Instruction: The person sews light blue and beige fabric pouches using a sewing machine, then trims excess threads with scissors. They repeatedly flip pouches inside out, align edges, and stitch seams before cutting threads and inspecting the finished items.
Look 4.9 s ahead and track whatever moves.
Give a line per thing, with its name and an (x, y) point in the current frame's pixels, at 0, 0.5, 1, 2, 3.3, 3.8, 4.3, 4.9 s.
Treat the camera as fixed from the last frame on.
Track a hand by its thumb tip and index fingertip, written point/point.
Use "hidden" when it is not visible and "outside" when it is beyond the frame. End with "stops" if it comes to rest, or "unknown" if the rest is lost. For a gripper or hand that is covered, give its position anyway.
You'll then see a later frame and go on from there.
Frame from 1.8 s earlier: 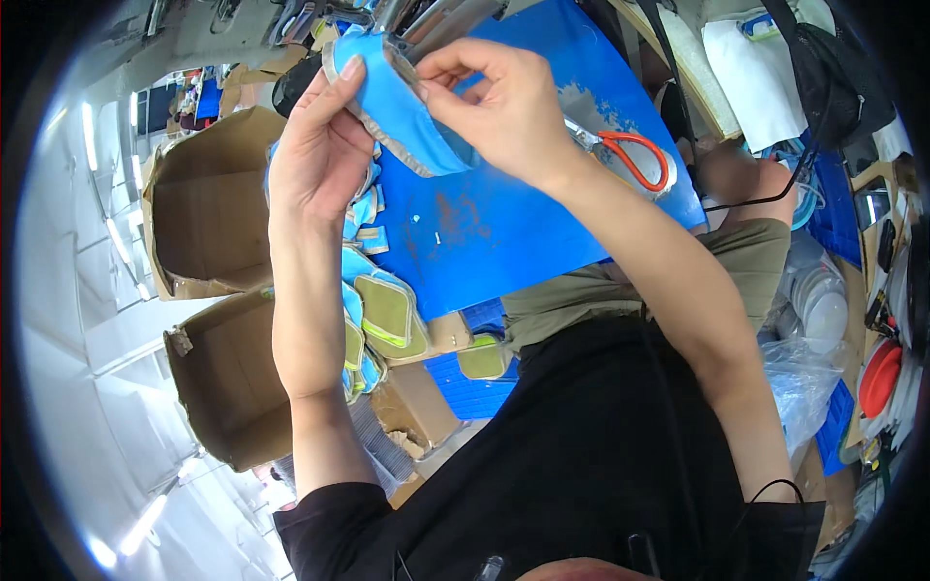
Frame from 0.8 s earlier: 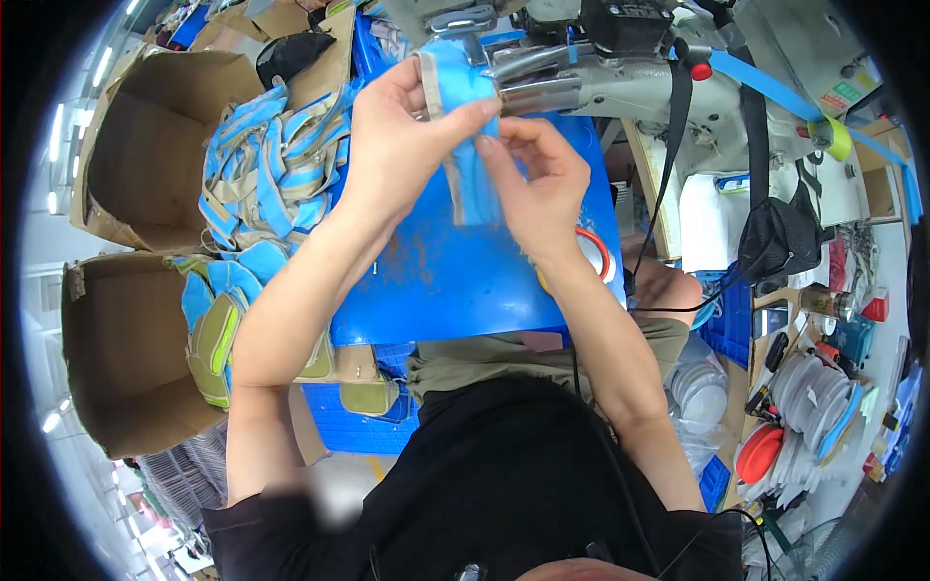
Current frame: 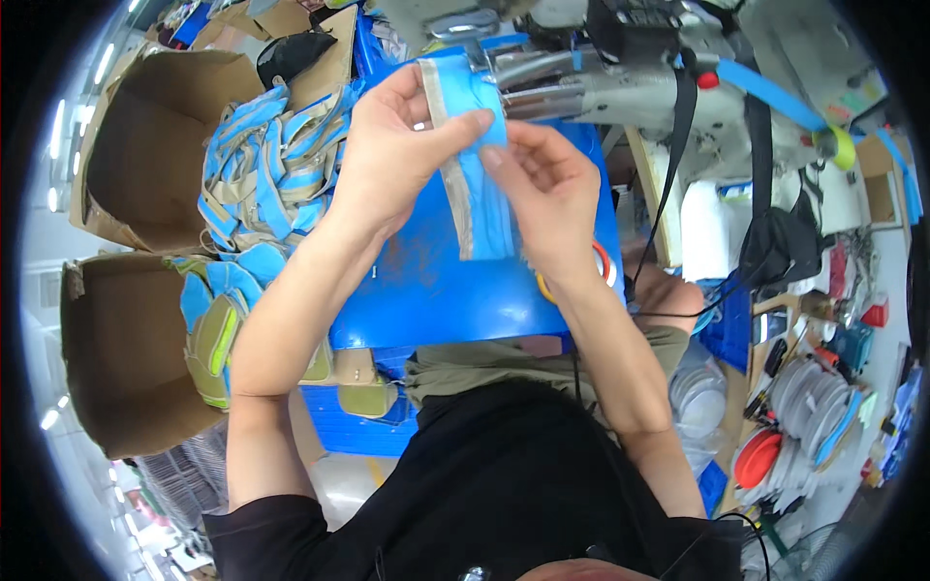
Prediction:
light blue and beige pouch with green mesh front: (472, 153) (484, 165) (486, 161) (481, 162) (466, 117) (441, 126) (428, 180) (420, 262)
scissors with red and yellow handles: (581, 264) (581, 264) (581, 264) (581, 264) (581, 264) (581, 264) (581, 264) (559, 258)
left hand: (487, 119)/(472, 81) (500, 117)/(484, 82) (497, 118)/(479, 83) (484, 103)/(478, 81) (429, 63)/(456, 62) (401, 64)/(424, 58) (375, 167)/(389, 159) (353, 234)/(378, 216)
right hand: (487, 156)/(492, 132) (505, 159)/(502, 136) (696, 79)/(680, 97) (503, 145)/(489, 123) unknown

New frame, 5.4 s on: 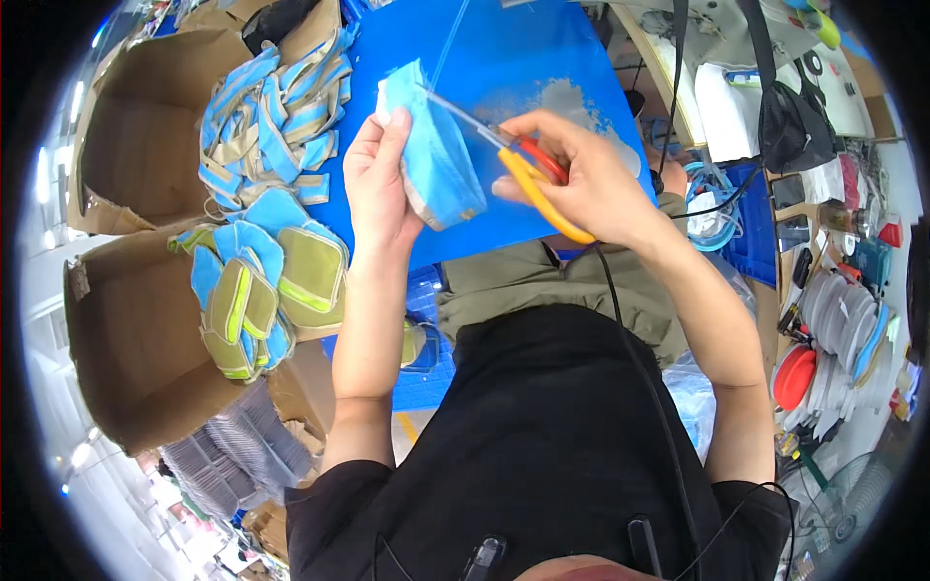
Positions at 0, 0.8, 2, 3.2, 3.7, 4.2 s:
light blue and beige pouch with green mesh front: (430, 150) (492, 188) (555, 270) (551, 268) (575, 268) (578, 240)
scissors with red and yellow handles: (520, 163) (582, 128) stops
left hand: (401, 115)/(412, 105) (519, 117)/(521, 94) (513, 247)/(540, 252) (542, 255)/(523, 263) (519, 234)/(499, 234) (583, 206)/(565, 198)
right hand: (509, 192)/(516, 140) (536, 153)/(554, 122) (564, 217)/(575, 239) (564, 221)/(578, 250) (575, 211)/(569, 245) (579, 204)/(588, 213)

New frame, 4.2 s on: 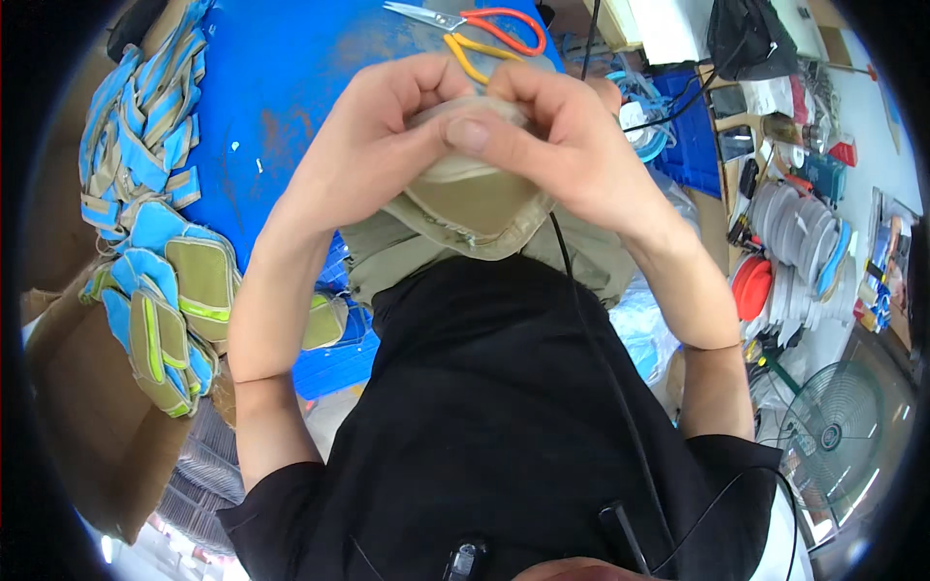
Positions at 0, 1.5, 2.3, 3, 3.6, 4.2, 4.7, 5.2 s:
light blue and beige pouch with green mesh front: (472, 182) (530, 198) (495, 166) (425, 127) outside stops
scissors with red and yellow handles: (472, 29) (472, 29) (472, 29) (472, 29) (458, 32) outside outside outside
left hand: (476, 131)/(449, 125) (472, 248)/(504, 211) (370, 89)/(431, 89) (324, 73)/(301, 84) outside unknown
right hand: (466, 129)/(484, 139) (564, 103)/(597, 135) (532, 77)/(492, 82) (477, 77)/(510, 82) (487, 66)/(488, 18) (507, 7)/outside outside outside

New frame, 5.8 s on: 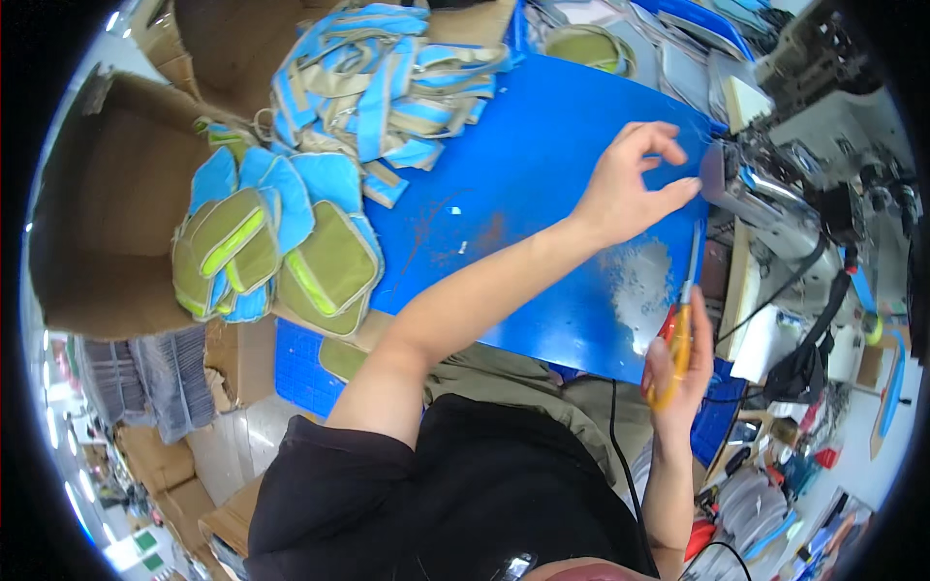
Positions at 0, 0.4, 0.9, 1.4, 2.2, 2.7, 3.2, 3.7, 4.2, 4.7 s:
scissors with red and yellow handles: (679, 327) (639, 291) stops
light blue and beige zippered fabric loop: hidden hidden hidden (434, 13) (631, 340) (589, 297) (577, 310) (604, 315) (616, 328) (585, 298)
left hand: (684, 186)/(672, 162) (381, 124)/(374, 118) (385, 114)/(366, 102) outside (595, 266)/(620, 283) (561, 181)/(598, 192) (525, 166)/(543, 143) (593, 277)/(619, 269) (616, 274)/(622, 238) (571, 261)/(584, 225)
right hand: (656, 341)/(693, 292) (638, 331)/(647, 304) (668, 340)/(655, 332) (674, 367)/(669, 353) (570, 372)/(560, 367) (565, 385)/(554, 386) (597, 407)/(604, 401) (594, 367)/(595, 356) (621, 368)/(660, 325) (705, 321)/(700, 307)

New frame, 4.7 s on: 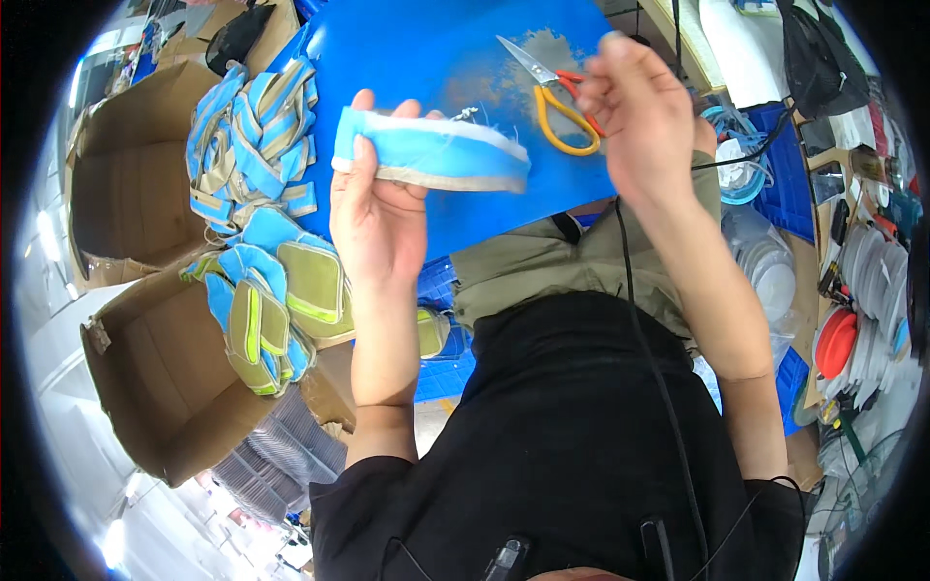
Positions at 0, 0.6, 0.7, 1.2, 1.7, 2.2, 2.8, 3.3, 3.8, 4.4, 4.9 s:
light blue and beige zippered fabric loop: (432, 151) (424, 195) (429, 191) (418, 201) (398, 202) (384, 203) (370, 201) (348, 190) (397, 208) (416, 220) (400, 203)
left hand: (358, 143)/(370, 99) (305, 193)/(313, 165) (303, 190)/(310, 164) (336, 183)/(315, 148) (316, 215)/(285, 171) (365, 201)/(340, 162) (343, 204)/(325, 166) (319, 195)/(304, 149) (375, 207)/(330, 162) (319, 188)/(343, 151) (282, 180)/(304, 144)
right hand: (608, 59)/(592, 51) (507, 208)/(488, 168) (510, 209)/(495, 174) (477, 193)/(468, 164) (536, 84)/(527, 87) (426, 190)/(391, 147) (414, 175)/(398, 152) (445, 274)/(431, 258) (447, 224)/(427, 184) (480, 251)/(455, 211) (558, 232)/(553, 224)

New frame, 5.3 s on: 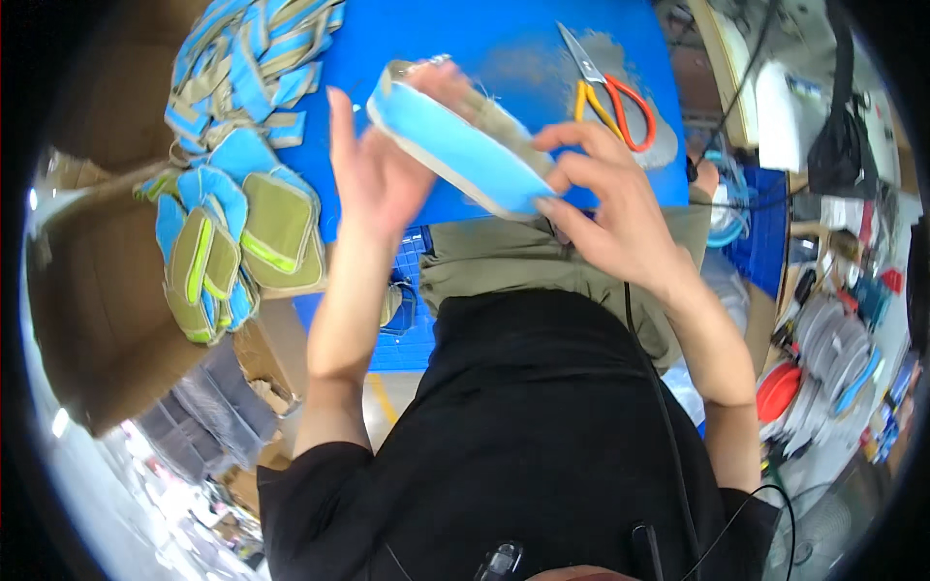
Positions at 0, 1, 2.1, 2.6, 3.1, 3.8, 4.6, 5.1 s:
light blue and beige zippered fabric loop: (465, 142) (477, 140) (472, 140) (463, 128) (445, 117) (517, 196) (522, 190) (536, 176)
left hand: (339, 90)/(424, 62) (427, 102)/(455, 77) (399, 102)/(412, 63) (480, 134)/(418, 53) (492, 165)/(430, 74) (496, 220)/(476, 174) (502, 174)/(477, 170) (462, 227)/(441, 227)
right hand: (555, 207)/(567, 198) (511, 182)/(513, 153) (500, 163)/(505, 159) (511, 148)/(513, 141) (504, 147)/(506, 140) (556, 211)/(557, 198) (557, 200)/(565, 188) (570, 167)/(577, 159)

